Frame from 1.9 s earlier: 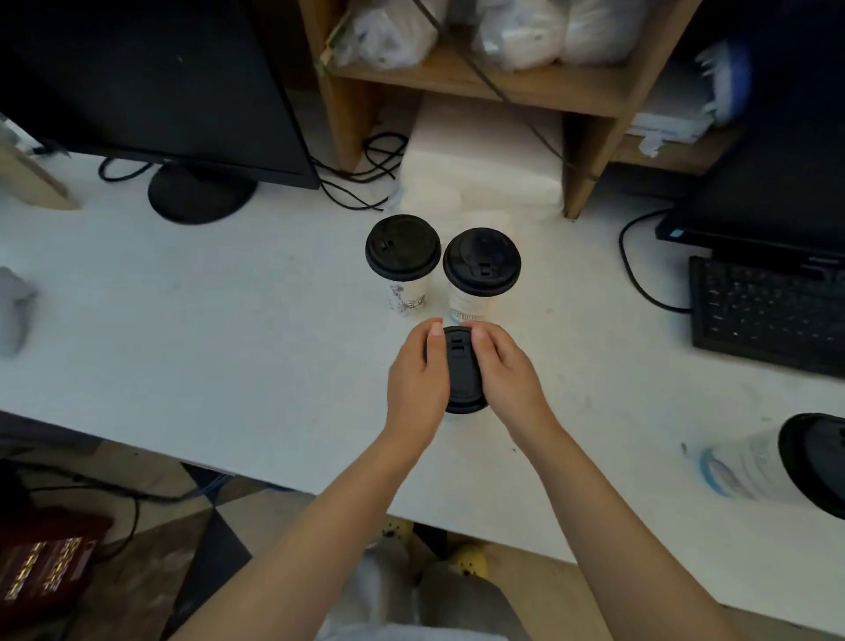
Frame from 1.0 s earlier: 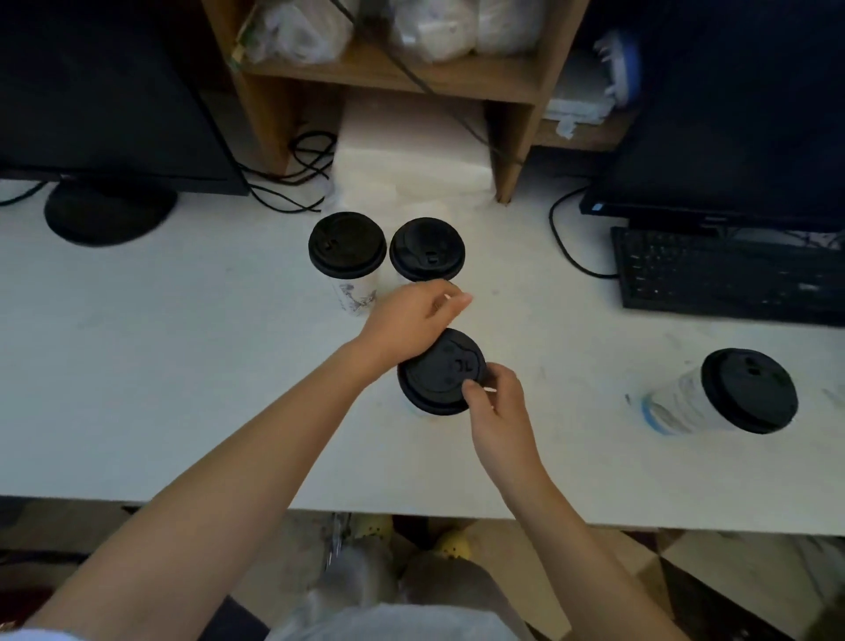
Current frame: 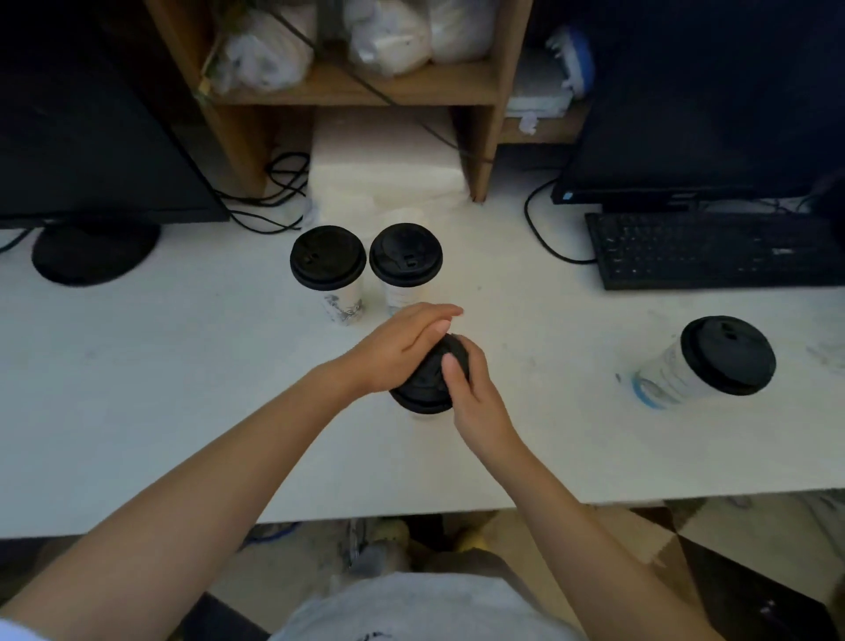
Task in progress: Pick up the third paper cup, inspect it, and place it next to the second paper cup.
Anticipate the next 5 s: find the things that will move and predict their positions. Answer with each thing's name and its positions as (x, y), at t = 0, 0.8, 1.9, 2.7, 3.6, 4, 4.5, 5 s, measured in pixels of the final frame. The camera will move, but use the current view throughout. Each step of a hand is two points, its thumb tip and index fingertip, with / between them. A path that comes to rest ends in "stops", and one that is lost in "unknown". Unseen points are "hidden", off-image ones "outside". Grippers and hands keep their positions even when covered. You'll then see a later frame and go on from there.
white paper cup with blue base and black lid: (429, 377) (439, 387) (419, 382) (422, 377) (572, 151) (576, 156) (600, 151) (607, 140)
left hand: (445, 320)/(462, 309) (481, 336)/(476, 298) (476, 321)/(470, 309) (468, 311)/(449, 312) (624, 1)/(570, 71) (578, 140)/(541, 88) (556, 117)/(536, 49) (574, 133)/(560, 57)
right hand: (441, 359)/(439, 336) (420, 409)/(423, 355) (413, 406)/(424, 356) (409, 408)/(417, 357) (576, 215)/(628, 106) (672, 112)/(677, 79) (685, 131)/(659, 139) (723, 89)/(649, 125)

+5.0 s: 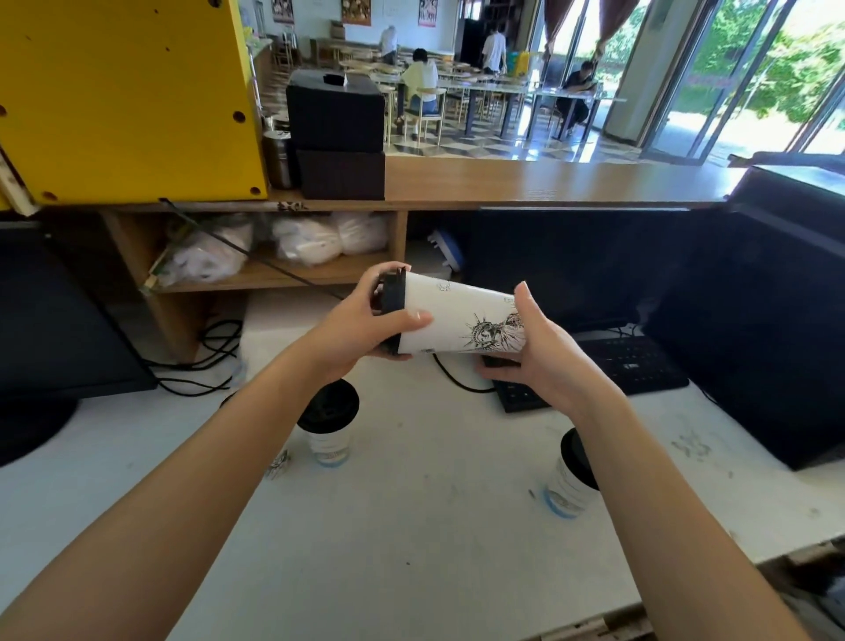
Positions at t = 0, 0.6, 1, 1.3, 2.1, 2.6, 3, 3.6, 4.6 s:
white paper cup with blue base and black lid: (452, 316) (453, 323) (474, 293) (481, 249) (457, 266) (451, 280) (456, 244) (459, 256) (393, 400)
left hand: (426, 315)/(413, 270) (421, 324)/(415, 291) (457, 324)/(430, 273) (476, 310)/(449, 263) (466, 329)/(441, 288) (426, 305)/(440, 306) (438, 227)/(408, 212) (481, 290)/(440, 245) (410, 426)/(376, 403)
right hand: (507, 287)/(480, 303) (485, 329)/(495, 286) (516, 274)/(506, 271) (496, 211)/(494, 204) (446, 240)/(450, 224) (467, 262)/(479, 243) (471, 298)/(481, 257) (436, 320)/(452, 283) (395, 433)/(396, 408)

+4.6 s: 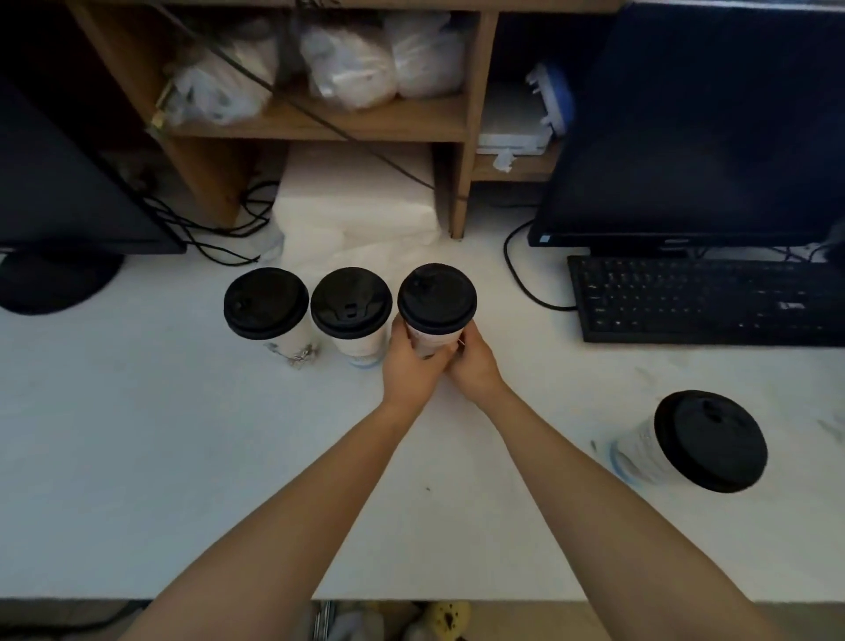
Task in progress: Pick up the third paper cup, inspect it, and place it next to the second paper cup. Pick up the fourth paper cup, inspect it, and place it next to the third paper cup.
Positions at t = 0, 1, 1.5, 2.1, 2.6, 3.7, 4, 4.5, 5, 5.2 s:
white paper cup with sketches and black lid: (692, 441) (692, 441) (682, 435) (403, 408) (342, 419) (350, 442) (357, 443) (370, 434) (360, 451) (348, 463)
left hand: (454, 343)/(418, 307) (600, 443)/(603, 389) (640, 461)/(663, 395) (385, 444)/(393, 370) (273, 401)/(289, 372) (345, 337)/(354, 350) (343, 368)/(359, 379) (355, 371)/(377, 373) (406, 402)/(409, 346) (406, 399)/(408, 368)
right hand: (436, 345)/(443, 315) (617, 495)/(612, 500) (651, 474)/(692, 405) (398, 451)/(416, 373) (396, 428)/(373, 393) (389, 435)/(394, 433) (390, 381)/(382, 391) (386, 376)/(367, 389) (387, 452)/(393, 412) (366, 502)/(391, 447)

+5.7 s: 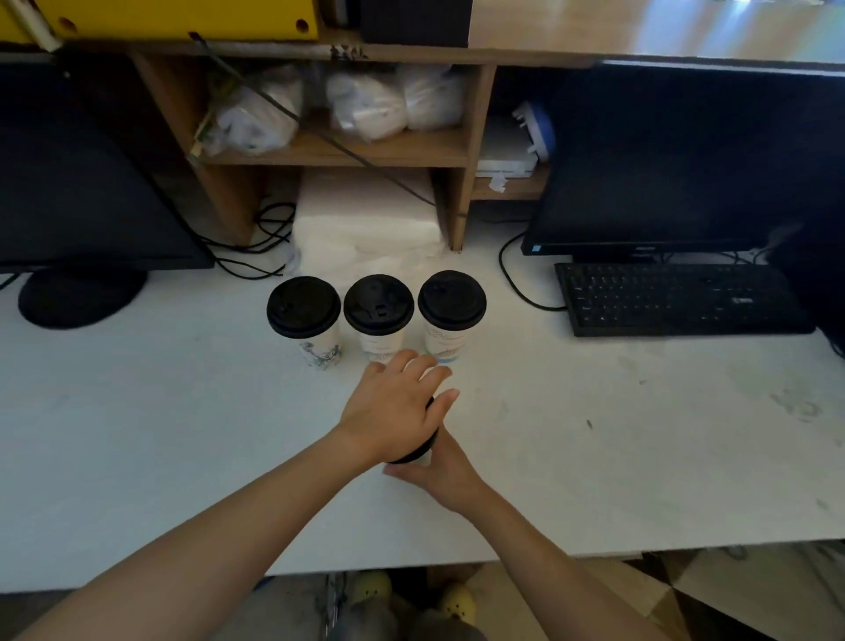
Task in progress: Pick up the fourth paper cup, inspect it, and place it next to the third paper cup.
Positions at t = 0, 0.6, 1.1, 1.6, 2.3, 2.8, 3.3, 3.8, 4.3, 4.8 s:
white paper cup with sketches and black lid: (415, 443) (449, 328) (538, 119) (533, 155) (505, 145) (511, 175) (598, 10) outside outside outside
left hand: (454, 389)/(446, 369) (504, 189)/(510, 190) (540, 93)/(507, 1) (489, 140)/(451, 22) (478, 192)/(459, 29) (482, 178)/(447, 104) (584, 75)/(536, 42) (588, 65)/(558, 40) (534, 42)/(562, 86) outside
right hand: (382, 464)/(400, 408) (428, 378)/(454, 315) (526, 157)/(574, 37) (611, 103)/(590, 118) (571, 117)/(536, 129) (566, 160)/(540, 143) outside outside outside (572, 88)/(590, 10)

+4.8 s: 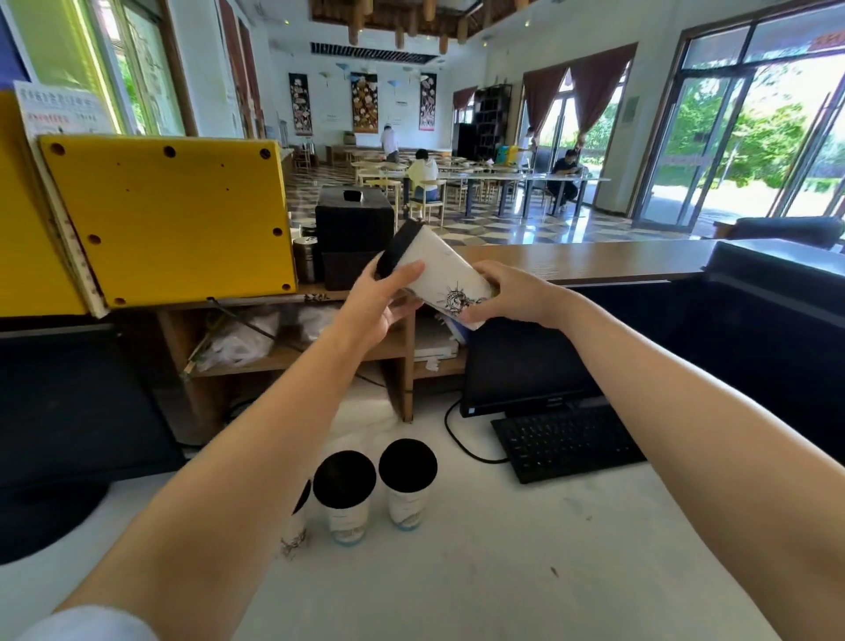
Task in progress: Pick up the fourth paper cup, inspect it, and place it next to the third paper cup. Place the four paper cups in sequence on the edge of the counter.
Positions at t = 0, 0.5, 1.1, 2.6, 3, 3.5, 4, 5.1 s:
white paper cup with blue base and black lid: (408, 482) (408, 482) (408, 482) (500, 255) (502, 198) (478, 236) (472, 235) (470, 234)
white paper cup with sketches and black lid: (436, 274) (431, 263) (392, 330) (431, 232) (433, 203) (420, 240) stops
left hand: (424, 270)/(414, 256) (459, 266)/(430, 244) (401, 343)/(386, 314) (448, 232)/(426, 215) (455, 198)/(422, 187) (441, 232)/(410, 224) (441, 232)/(404, 223) (437, 246)/(415, 244)
right hand: (457, 317)/(459, 277) (413, 317)/(441, 282) (427, 460)/(441, 408) (490, 268)/(497, 245) (490, 206)/(500, 188) (466, 242)/(478, 229) (463, 242)/(473, 228) (473, 265)/(474, 249)

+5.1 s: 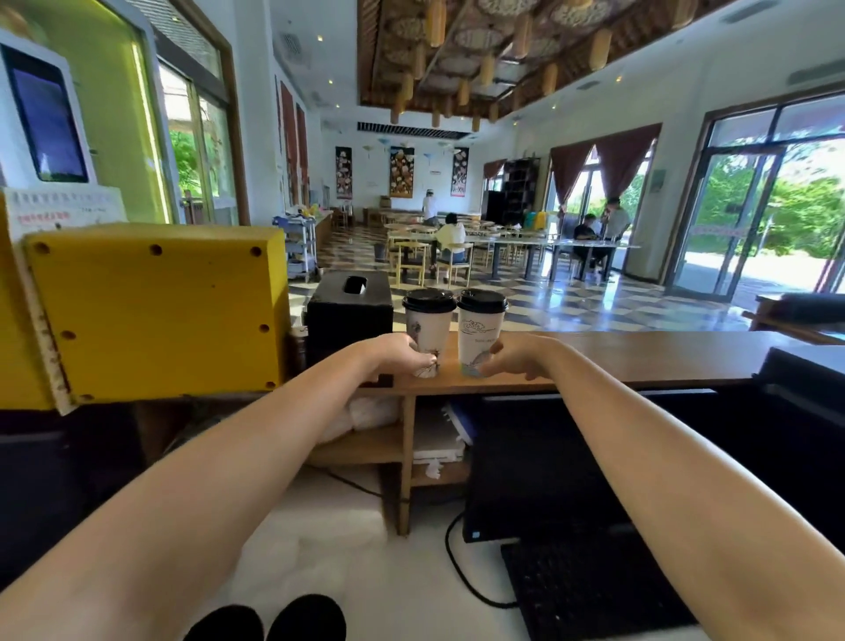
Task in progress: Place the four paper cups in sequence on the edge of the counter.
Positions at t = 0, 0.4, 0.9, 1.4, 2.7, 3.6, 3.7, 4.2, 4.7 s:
white paper cup with black sketch and black lid: (224, 626) (224, 626) (224, 626) (224, 626) (330, 537) (531, 378) (544, 354) (545, 329) (530, 334)
white paper cup with blue base and black lid: (308, 621) (308, 621) (308, 621) (308, 621) (425, 551) (614, 399) (624, 370) (617, 323) (593, 336)
left hand: (435, 353)/(413, 344) (374, 418)/(367, 393) (242, 610)/(259, 538) outside/(198, 629) (332, 571)/(326, 502) (557, 382)/(528, 355) (573, 355)/(546, 335) (570, 329)/(543, 314) (555, 331)/(527, 315)
right hand: (476, 374)/(481, 351) (433, 420)/(455, 398) (360, 601)/(393, 528) outside (396, 587)/(431, 527) (604, 412)/(616, 379) (613, 383)/(626, 352) (607, 328)/(620, 311) (585, 338)/(596, 324)

